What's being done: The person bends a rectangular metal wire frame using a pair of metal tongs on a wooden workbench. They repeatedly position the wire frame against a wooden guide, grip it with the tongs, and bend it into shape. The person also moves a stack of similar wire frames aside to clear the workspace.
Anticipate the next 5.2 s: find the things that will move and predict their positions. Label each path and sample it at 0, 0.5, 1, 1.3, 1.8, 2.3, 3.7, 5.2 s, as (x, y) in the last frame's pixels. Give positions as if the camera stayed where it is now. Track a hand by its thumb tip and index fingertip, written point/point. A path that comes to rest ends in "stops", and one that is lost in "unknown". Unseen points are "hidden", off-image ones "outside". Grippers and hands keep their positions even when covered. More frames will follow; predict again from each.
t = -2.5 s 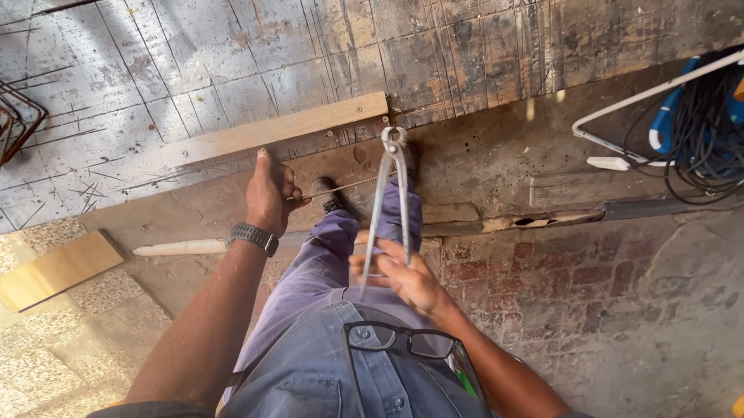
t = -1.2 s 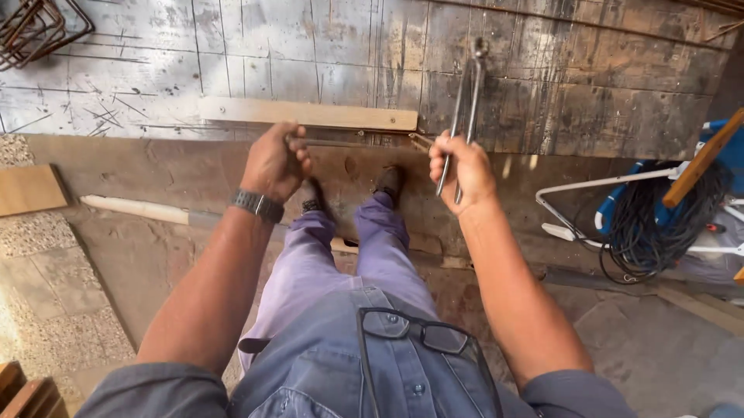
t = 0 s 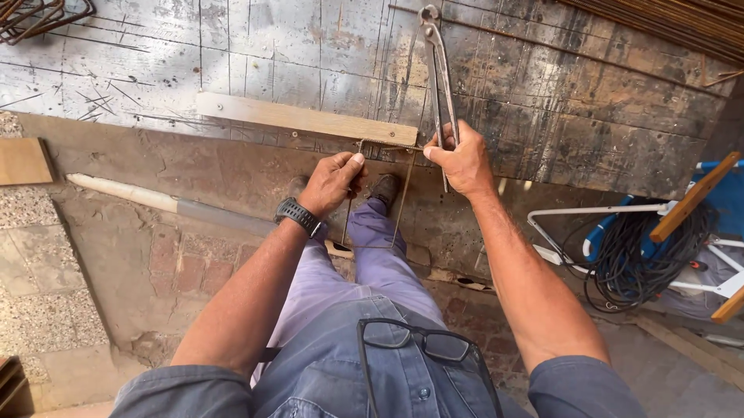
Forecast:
metal tongs: (441, 87) (429, 85) (477, 195) (461, 201) (469, 193) (441, 203) (366, 203) (494, 178)
rectangular wire frame: (379, 195) (375, 195) (374, 199) (374, 200) (372, 200) (374, 199) (374, 206) outside
left hand: (362, 156)/(364, 175) (357, 156)/(360, 173) (355, 156)/(360, 174) (352, 156)/(357, 175) (351, 156)/(355, 174) (354, 156)/(359, 173) (369, 164)/(365, 183) outside
right hand: (432, 152)/(436, 141) (426, 149)/(434, 138) (498, 221)/(483, 214) (498, 223)/(474, 218) (497, 203)/(483, 223) (458, 257)/(457, 259) (319, 227)/(316, 224) (490, 216)/(491, 224)

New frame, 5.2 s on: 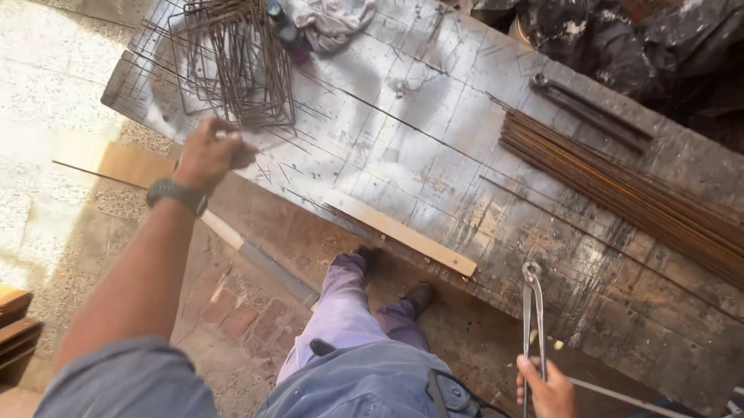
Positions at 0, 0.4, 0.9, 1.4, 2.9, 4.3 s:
metal tongs: (534, 325) (505, 356) (462, 384) (425, 408) (490, 311) (509, 347)
thin metal wire rod: (604, 244) (604, 244) (604, 244) (623, 243) (357, 222) (389, 236)
left hand: (239, 138)/(239, 134) (248, 74)/(229, 77) (522, 177)/(523, 167) (508, 199)/(507, 197) (271, 171)/(255, 162) (330, 204)/(302, 190)
right hand: (522, 358)/(522, 366) (489, 393)/(485, 406) unknown

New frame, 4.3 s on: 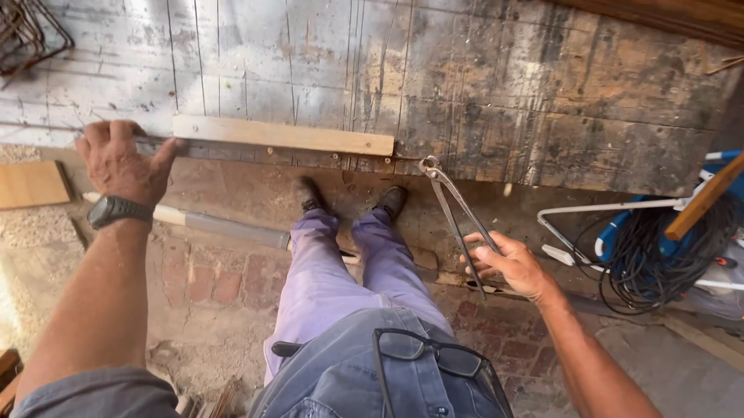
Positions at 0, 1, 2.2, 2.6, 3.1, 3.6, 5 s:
metal tongs: (457, 212) (455, 194) (428, 209) (380, 225) (348, 215) (347, 210) (402, 92)
thin metal wire rod: (262, 147) (262, 139) (266, 139) (255, 138) (233, 143) (216, 144) (350, 181)
left hand: (183, 138)/(136, 134) (186, 137)/(134, 133) (186, 136)/(138, 134) (178, 136)/(135, 138) (180, 139)/(129, 139) (171, 136)/(131, 132) (321, 183)/(337, 179)
right hand: (477, 249)/(467, 241) (495, 210)/(479, 219) (446, 270)/(448, 266) (357, 281)/(360, 280) (305, 254)/(309, 257) (306, 245)/(307, 246) (387, 182)/(393, 179)

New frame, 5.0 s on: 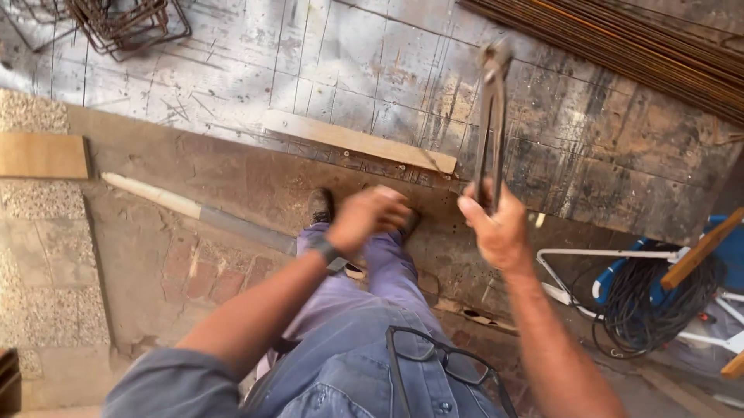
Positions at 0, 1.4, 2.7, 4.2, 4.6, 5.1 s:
metal tongs: (492, 128) (492, 134) (499, 220) (447, 242) (418, 238) (405, 230)
thin metal wire rod: (418, 197) (463, 179) (480, 189) (447, 185) (444, 191) (444, 193)
left hand: (393, 195)/(401, 194) (336, 155)/(327, 159) (342, 161)/(334, 173) (349, 158)/(339, 175) (348, 160)/(338, 178) (352, 160)/(343, 180)
right hand: (464, 201)/(468, 199) (500, 190)/(507, 182) (533, 238)/(508, 238) (430, 292)/(428, 291) (380, 273)/(380, 274) (363, 253)/(364, 254)

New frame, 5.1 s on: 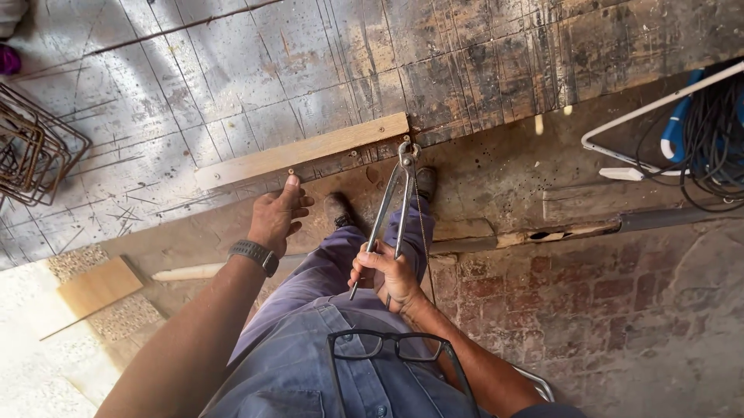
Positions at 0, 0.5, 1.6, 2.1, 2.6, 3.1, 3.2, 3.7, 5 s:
metal tongs: (389, 209) (388, 209) (420, 222) (407, 219) (395, 214) (388, 213) (386, 210) (400, 224) (426, 115)
thin metal wire rod: (409, 151) (411, 150) (416, 153) (413, 150) (411, 151) (409, 154) (408, 152) (410, 153) (397, 177)
left hand: (296, 172)/(304, 193) (295, 174)/(311, 192) (295, 176)/(312, 192) (295, 176)/(311, 193) (296, 176)/(312, 194) (295, 177)/(311, 193) (295, 176)/(311, 193) (295, 176)/(312, 192) (335, 206)/(359, 212)
right hand: (357, 255)/(361, 253) (355, 251)/(357, 251) (429, 252)/(413, 239) (411, 241)/(380, 251) (379, 237)/(362, 254) (369, 234)/(353, 249) (368, 235)/(352, 249) (392, 257)/(375, 248) (468, 172)/(473, 169)

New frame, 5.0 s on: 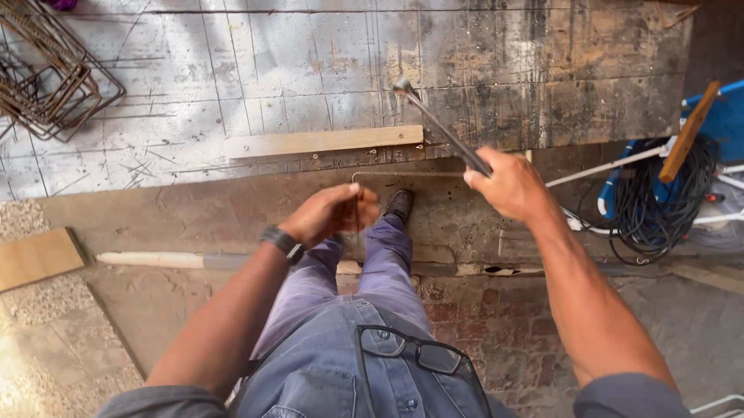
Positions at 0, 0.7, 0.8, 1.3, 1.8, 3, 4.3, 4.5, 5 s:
metal tongs: (444, 128) (460, 94) (467, 93) (492, 166) (481, 180) (476, 175) (404, 214) (399, 213) (388, 209)
thin metal wire rod: (413, 174) (428, 148) (429, 148) (436, 147) (447, 146) (438, 150) (425, 199) (423, 203) (416, 208)
left hand: (357, 190)/(373, 201) (371, 166)/(382, 178) (370, 166)/(381, 178) (368, 160)/(380, 175) (365, 157)/(387, 170) (363, 158)/(384, 174) (371, 155)/(387, 179) (370, 155)/(387, 180) (371, 156)/(387, 186)
right hand: (472, 180)/(475, 179) (473, 145)/(477, 138) (474, 146)/(481, 138) (518, 190)/(504, 190) (512, 188)/(490, 193) (518, 196)/(521, 211) (370, 267)/(372, 269) (361, 261)/(362, 262) (345, 252)/(345, 252)

